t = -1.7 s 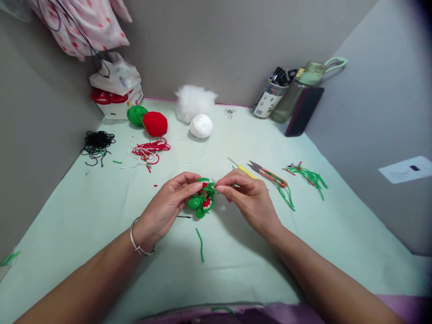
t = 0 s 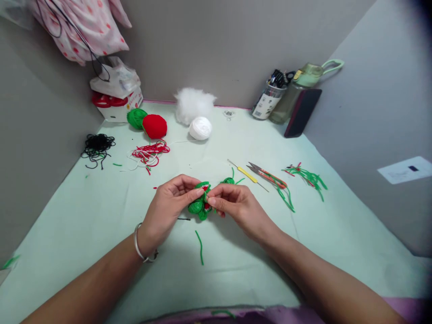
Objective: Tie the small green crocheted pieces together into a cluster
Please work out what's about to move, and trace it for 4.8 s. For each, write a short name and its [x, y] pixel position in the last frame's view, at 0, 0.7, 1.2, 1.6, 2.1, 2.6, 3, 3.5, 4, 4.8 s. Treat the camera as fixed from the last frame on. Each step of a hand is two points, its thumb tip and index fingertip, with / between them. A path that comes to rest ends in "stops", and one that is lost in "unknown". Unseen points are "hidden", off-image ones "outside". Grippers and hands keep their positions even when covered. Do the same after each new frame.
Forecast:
green, red and white crocheted cluster: [200, 202] [204, 198] [206, 204] [202, 203] [207, 212] [208, 213] [205, 218] [208, 215] [209, 215] [204, 211]
left hand: [206, 189]/[202, 187] [204, 187]/[201, 185] [211, 193]/[211, 193] [205, 186]/[207, 194] [215, 201]/[215, 206] [214, 197]/[211, 210] [215, 203]/[213, 211] [221, 213]/[215, 219] [214, 200]/[215, 204] [210, 196]/[207, 195]
right hand: [205, 200]/[208, 205] [211, 197]/[202, 196] [206, 194]/[211, 191] [206, 201]/[211, 197] [214, 191]/[210, 191] [216, 181]/[220, 185] [209, 192]/[214, 199] [219, 179]/[224, 185] [220, 177]/[214, 178] [244, 165]/[243, 168]

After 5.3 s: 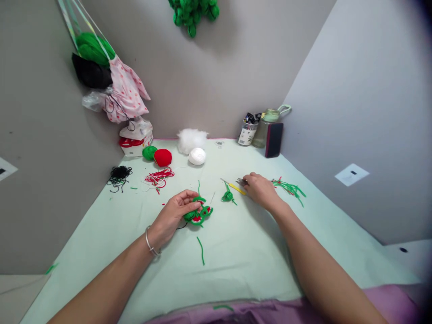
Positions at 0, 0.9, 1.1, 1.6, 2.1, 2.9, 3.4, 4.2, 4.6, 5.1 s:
green, red and white crocheted cluster: [198, 213] [198, 212] [199, 213] [199, 213] [191, 210] [202, 209] [211, 206] [208, 200] [199, 197] [185, 200]
orange-handled thread snips: [244, 183] [210, 200] [211, 201] [211, 204] [221, 221] stops
left hand: [204, 202]/[199, 198] [205, 201]/[204, 201] [206, 202]/[206, 204] [206, 203]/[206, 204] [195, 191]/[192, 194] [205, 199]/[205, 197] [210, 208]/[211, 198] [197, 192]/[197, 196] [193, 193]/[188, 190] [190, 193]/[191, 177]
right hand: [248, 185]/[244, 185] [210, 200]/[212, 211] [209, 200]/[215, 214] [208, 200]/[216, 214] [214, 212]/[221, 221] [219, 188]/[219, 195] [225, 187]/[223, 193] [218, 166]/[222, 173] [206, 164]/[208, 170] [182, 185]/[189, 189]

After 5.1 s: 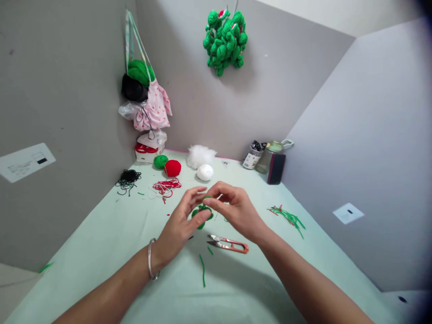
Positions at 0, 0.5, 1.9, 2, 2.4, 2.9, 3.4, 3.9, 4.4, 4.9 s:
green, red and white crocheted cluster: [202, 213] [188, 220] [189, 211] stops
small green crocheted ball with yarn tail: hidden hidden [222, 210] [223, 204] [220, 210] [213, 219] [213, 221] [214, 224] stops
thin metal sewing needle: [215, 217] [216, 216] hidden hidden hidden [225, 202] [217, 215] stops
left hand: [209, 207]/[208, 192] [200, 203]/[204, 210] [218, 224]/[223, 213] [220, 223]/[226, 230] [211, 207]/[216, 216] [216, 214]/[220, 216] [214, 221]/[221, 209] [212, 221]/[218, 207] stops
right hand: [205, 198]/[208, 203] [222, 211]/[218, 216] [225, 215]/[222, 217] [226, 209]/[223, 209] [221, 209]/[218, 208] [229, 204]/[224, 207] [218, 217]/[217, 222] stops

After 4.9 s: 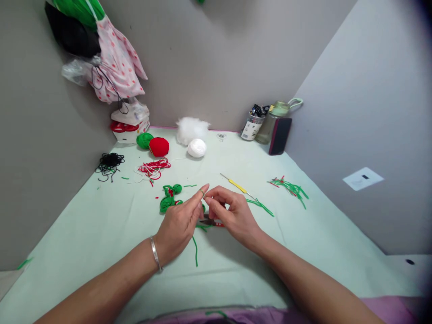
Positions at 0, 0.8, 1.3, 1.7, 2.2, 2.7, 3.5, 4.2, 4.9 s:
small green crocheted ball with yarn tail: [203, 208] [202, 199] [202, 203] [202, 204] [202, 204] [200, 204] [198, 205] [195, 201] [200, 198]
left hand: [200, 203]/[208, 185] [199, 203]/[208, 189] [196, 205]/[209, 189] [194, 206]/[209, 190] [194, 207]/[206, 196] [195, 203]/[204, 199] [198, 196]/[196, 200] [193, 197]/[188, 200] [183, 189]/[188, 184]

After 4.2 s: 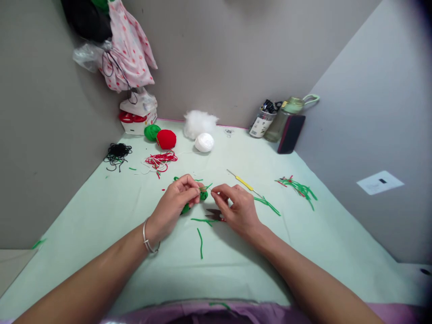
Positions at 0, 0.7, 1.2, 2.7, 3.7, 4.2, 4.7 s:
small green crocheted ball with yarn tail: [203, 194] [209, 192] [205, 199] [216, 210] [247, 165] [236, 163] [250, 165]
thin metal sewing needle: [211, 189] [212, 187] [217, 190] hidden [258, 82] [255, 86] [252, 89]
left hand: [201, 191]/[196, 193] [192, 181]/[197, 177] [212, 199]/[211, 182] [182, 187]/[186, 180] [220, 111]/[221, 109] [231, 124]/[225, 116] [216, 111]/[226, 114]
right hand: [215, 194]/[212, 197] [216, 191]/[213, 194] [221, 187]/[222, 192] [226, 179]/[222, 177] [255, 107]/[235, 112] [236, 122]/[217, 119] [245, 112]/[233, 119]

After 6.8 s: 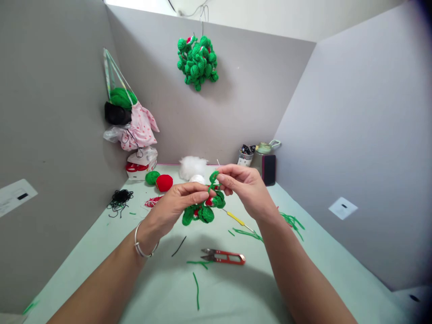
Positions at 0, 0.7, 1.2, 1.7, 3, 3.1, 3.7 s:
small green crocheted ball with yarn tail: [219, 201] [211, 204] [212, 204] [214, 203] [209, 214] [215, 211] [221, 200]
left hand: [212, 192]/[213, 196] [208, 188]/[214, 194] [205, 184]/[215, 194] [209, 190]/[215, 197] [208, 191]/[209, 196] [210, 193]/[209, 198] [209, 195]/[211, 194]
right hand: [217, 175]/[214, 177] [215, 175]/[213, 176] [216, 174]/[213, 175] [214, 177]/[212, 179] [212, 192]/[210, 196] [214, 187]/[213, 190] [215, 181]/[213, 186]

